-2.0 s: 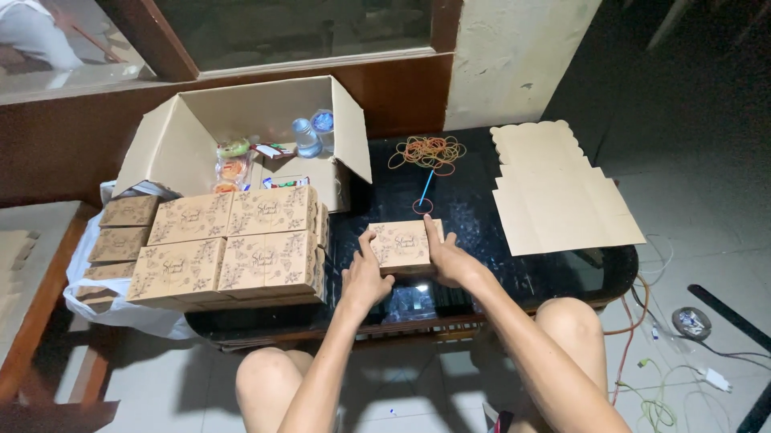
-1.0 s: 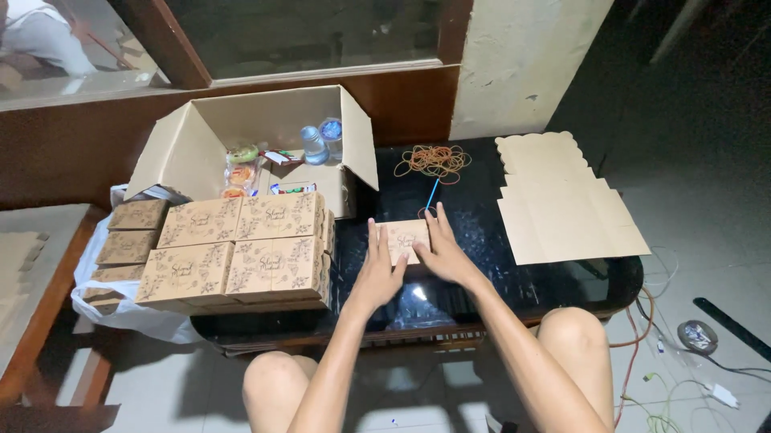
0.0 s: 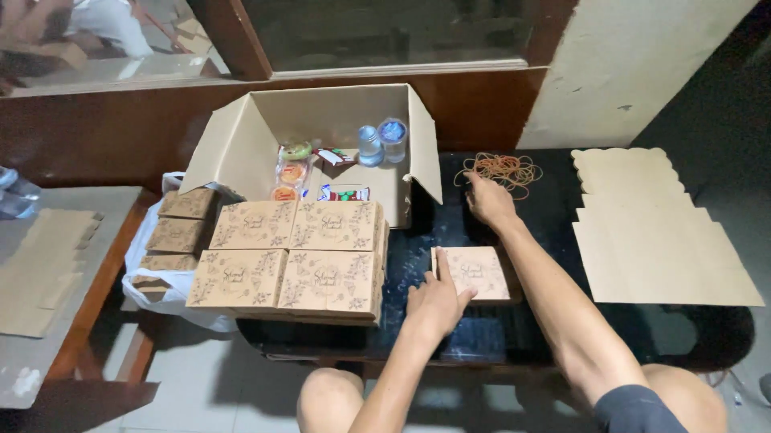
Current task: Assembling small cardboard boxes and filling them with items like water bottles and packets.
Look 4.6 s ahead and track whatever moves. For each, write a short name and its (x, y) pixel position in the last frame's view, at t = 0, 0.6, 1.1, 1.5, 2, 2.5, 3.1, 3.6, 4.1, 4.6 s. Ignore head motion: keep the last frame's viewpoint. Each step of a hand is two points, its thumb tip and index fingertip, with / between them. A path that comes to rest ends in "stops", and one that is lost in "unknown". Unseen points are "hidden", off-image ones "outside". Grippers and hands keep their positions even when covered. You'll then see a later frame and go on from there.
floral printed kraft box: (475, 274) (473, 274) (492, 282) (492, 282) (492, 282) (492, 282) (468, 256) (474, 255) (482, 254) (488, 255)
rubber band: hidden (472, 190) (502, 270) (491, 261) (502, 241) (525, 306) (474, 276) (467, 270) (470, 261) (478, 263)
left hand: (475, 289)/(438, 251) (473, 288)/(444, 243) (500, 278)/(505, 265) (471, 243)/(477, 257) (423, 242)/(448, 216) (483, 289)/(477, 290) (483, 265)/(445, 273) (469, 254)/(440, 258) (469, 250)/(440, 255) (488, 267)/(447, 246)
right hand: (468, 196)/(465, 177) (470, 193)/(470, 196) (506, 285)/(501, 277) (505, 274)/(506, 271) (537, 225)/(517, 246) (518, 226)/(538, 210) (476, 265)/(495, 259) (480, 252)/(491, 265) (480, 249)/(488, 253) (487, 234)/(478, 240)

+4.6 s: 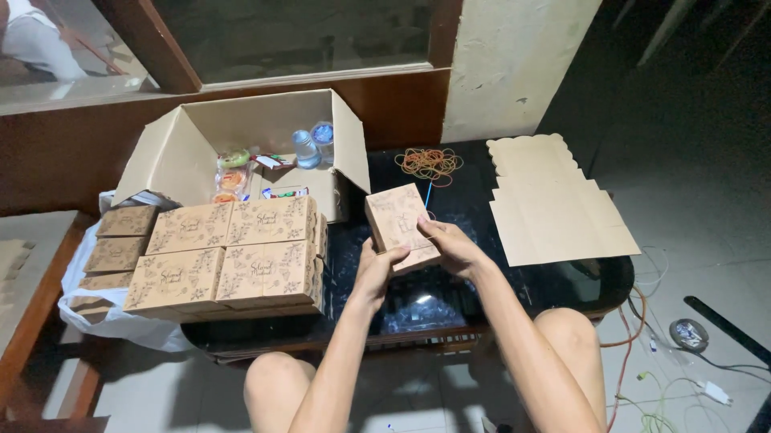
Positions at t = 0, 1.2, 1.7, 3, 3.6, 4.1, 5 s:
floral printed kraft box: (401, 229) (389, 234) (390, 239) (405, 269) (397, 264) (391, 248) (245, 217)
rubber band: (408, 244) (393, 221) (390, 232) (404, 264) (398, 259) (395, 245) hidden
left hand: (412, 244)/(380, 233) (383, 225)/(388, 222) (394, 233)/(372, 234) (392, 266)/(368, 238) (384, 263)/(356, 268) (383, 254)/(361, 251) (231, 227)/(206, 227)
right hand: (412, 217)/(410, 226) (418, 219)/(412, 230) (407, 221)/(394, 225) (407, 256)/(413, 254) (416, 254)/(435, 257) (413, 245)/(417, 248) (283, 227)/(300, 201)

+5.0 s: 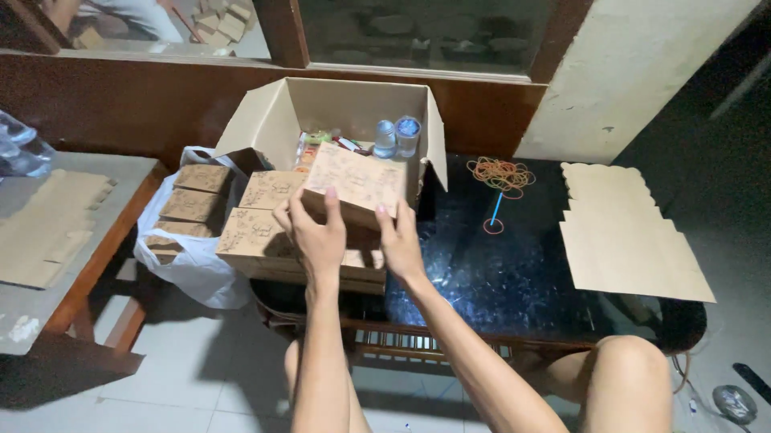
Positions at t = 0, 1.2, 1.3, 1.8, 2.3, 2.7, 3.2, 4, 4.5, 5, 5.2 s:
floral printed kraft box: (353, 186) (269, 176) stops
left hand: (334, 194)/(307, 190) (295, 201)/(268, 201) (296, 203)/(258, 198) (427, 224)/(439, 218) (484, 301)/(486, 283) stops
right hand: (378, 205)/(392, 184) (296, 213)/(307, 184) (308, 214)/(310, 190) (563, 242)/(573, 237) (560, 271)/(615, 265) (562, 257)/(592, 265) (565, 248)/(599, 248) (570, 236)/(595, 242) (579, 236)/(590, 233) (576, 264)/(600, 268) (596, 256)/(601, 266)

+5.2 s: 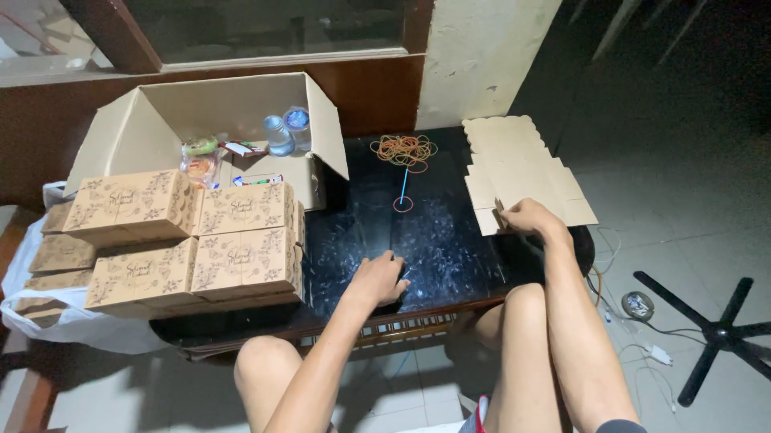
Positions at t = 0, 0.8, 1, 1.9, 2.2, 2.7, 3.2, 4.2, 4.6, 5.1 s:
scalloped cardboard box blank: (522, 177) (521, 175) (519, 171) (519, 176) (516, 171) (494, 181) (437, 206) (408, 229) (410, 242) (409, 239)
left hand: (408, 282)/(402, 267) (407, 281)/(401, 264) (407, 282)/(401, 264) (407, 282)/(400, 265) (408, 283)/(401, 265) (408, 281)/(404, 257) (405, 265)/(401, 210) (397, 300)/(385, 263) (402, 324)/(393, 283) (394, 282)/(392, 275)
right hand: (496, 214)/(504, 221) (521, 189)/(529, 205) (537, 180)/(542, 195) (524, 215)/(525, 199) (531, 208)/(526, 198) (486, 215)/(480, 206) (438, 261)/(430, 243) (410, 302)/(432, 255) (430, 317)/(446, 277) (436, 288)/(422, 272)

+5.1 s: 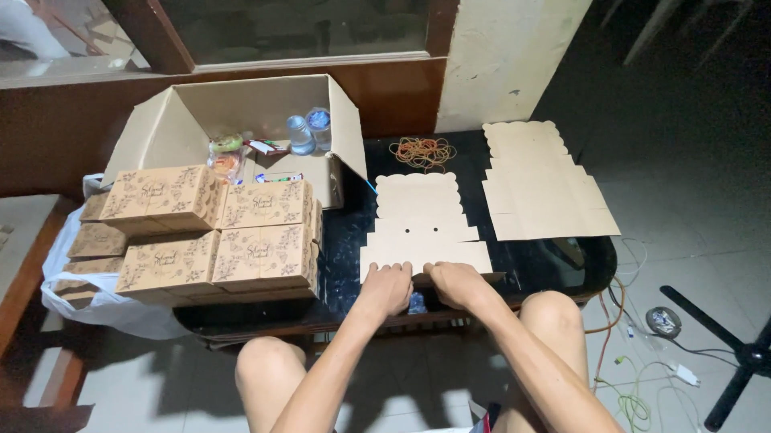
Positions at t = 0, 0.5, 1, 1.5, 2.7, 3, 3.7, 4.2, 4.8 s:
scalloped cardboard box blank: (423, 242) (420, 231) (419, 226) (417, 225) (420, 224) (422, 223) (418, 242) stops
left hand: (406, 284)/(404, 277) (389, 271)/(400, 255) (417, 284)/(420, 243) (414, 286)/(414, 252) (387, 274)/(373, 265) (383, 268)/(379, 251) (412, 323)/(416, 269) (413, 320)/(414, 272) (413, 285)/(416, 283)
right hand: (448, 292)/(435, 275) (442, 261)/(430, 249) (446, 274)/(424, 231) (425, 292)/(411, 247) (398, 291)/(390, 269) (450, 277)/(464, 247) (436, 320)/(429, 260) (426, 322)/(420, 267) (427, 293)/(422, 271)

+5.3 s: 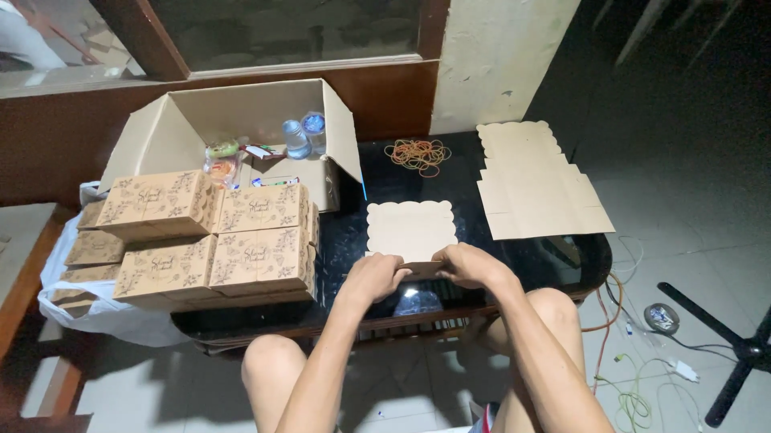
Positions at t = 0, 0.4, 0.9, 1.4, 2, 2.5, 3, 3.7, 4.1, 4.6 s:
left hand: (404, 270)/(403, 271) (397, 264)/(389, 264) (387, 256)/(372, 245) (424, 273)/(423, 251) (413, 277)/(408, 245) (393, 261)/(374, 238) (392, 260)/(368, 238) (379, 299)/(366, 256) (375, 283)/(366, 251) (369, 262)/(370, 252)
right hand: (437, 276)/(437, 276) (448, 270)/(454, 269) (449, 259)/(452, 251) (447, 265)/(454, 236) (416, 272)/(406, 242) (396, 269)/(406, 243) (413, 256)/(442, 231) (412, 294)/(420, 249) (424, 279)/(424, 244) (439, 250)/(429, 251)

